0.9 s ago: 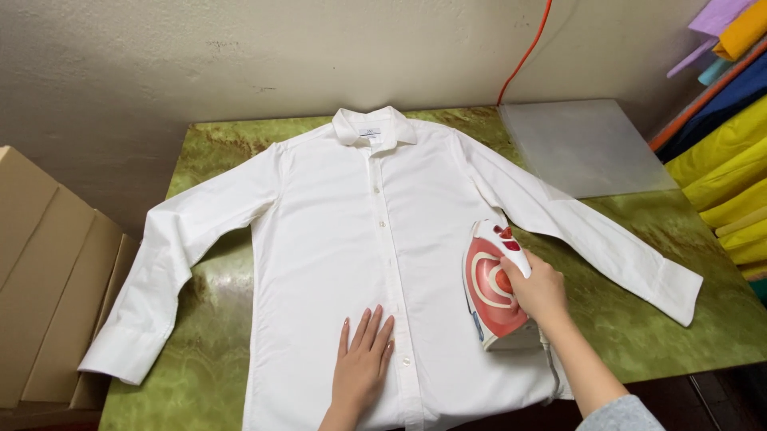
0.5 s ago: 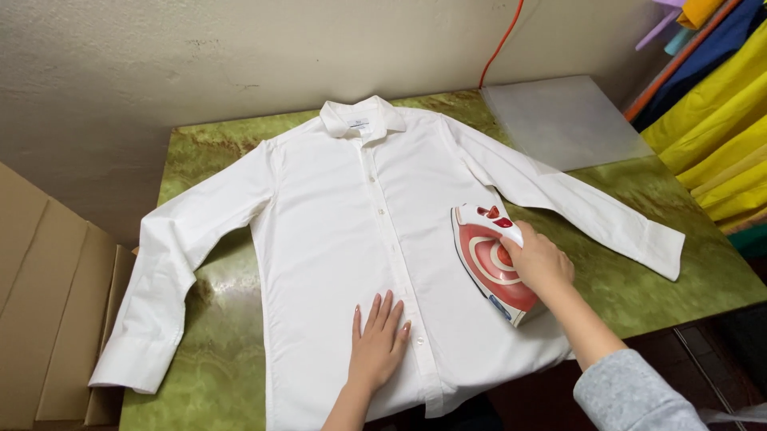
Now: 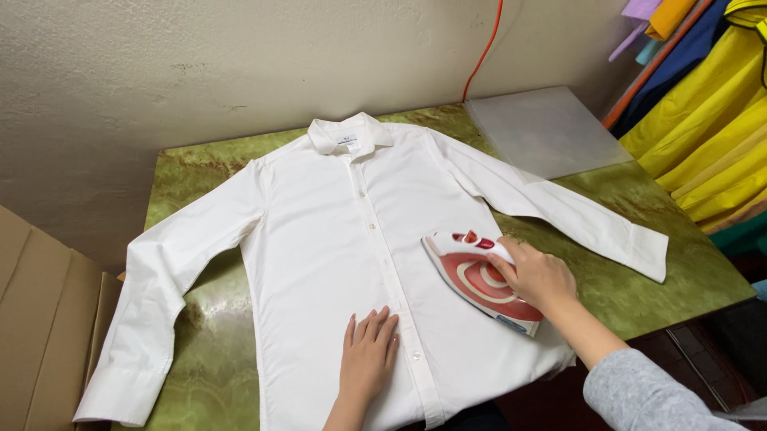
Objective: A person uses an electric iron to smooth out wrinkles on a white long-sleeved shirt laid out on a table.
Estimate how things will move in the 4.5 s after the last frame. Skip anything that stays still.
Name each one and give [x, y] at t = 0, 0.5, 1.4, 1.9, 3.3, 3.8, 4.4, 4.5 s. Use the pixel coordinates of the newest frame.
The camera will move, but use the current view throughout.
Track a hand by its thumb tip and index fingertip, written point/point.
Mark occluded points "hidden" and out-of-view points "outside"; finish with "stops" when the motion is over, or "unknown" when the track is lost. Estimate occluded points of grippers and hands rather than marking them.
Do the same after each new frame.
red and white electric iron: [483, 279] [479, 258] [458, 269] [447, 244] [486, 299] [493, 334] [490, 313] [493, 322]
left hand: [394, 338]/[395, 318] [393, 327]/[391, 301] [394, 329]/[390, 304] [363, 321]/[353, 294] [370, 344]/[365, 315] stops
right hand: [493, 259]/[499, 243] [485, 233]/[506, 243] [456, 248]/[487, 256] [443, 214]/[470, 230] [540, 290]/[522, 279] [551, 311]/[517, 310] [552, 303]/[519, 291] [550, 310]/[517, 295]

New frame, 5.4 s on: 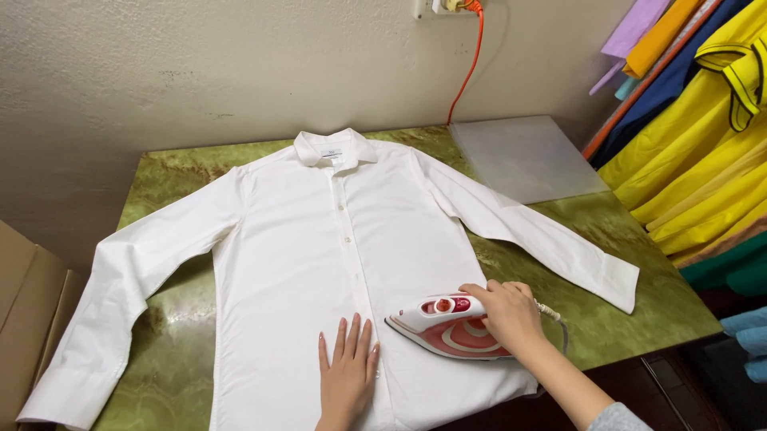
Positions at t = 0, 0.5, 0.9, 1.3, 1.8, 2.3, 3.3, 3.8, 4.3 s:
red and white electric iron: [453, 326] [465, 334] [485, 318] [487, 303] [507, 337] [477, 286] [455, 296] [477, 316] [519, 259]
left hand: [376, 349]/[369, 320] [381, 349]/[375, 319] [385, 346]/[369, 321] [410, 355]/[389, 332] [413, 352]/[372, 335] [402, 360]/[370, 339] stops
right hand: [487, 322]/[465, 291] [499, 320]/[459, 308] [482, 305]/[468, 272] [484, 273]/[485, 248] [514, 327]/[463, 304] [471, 265]/[467, 258] [452, 278]/[448, 256] [498, 304]/[478, 291] [540, 258]/[548, 250]

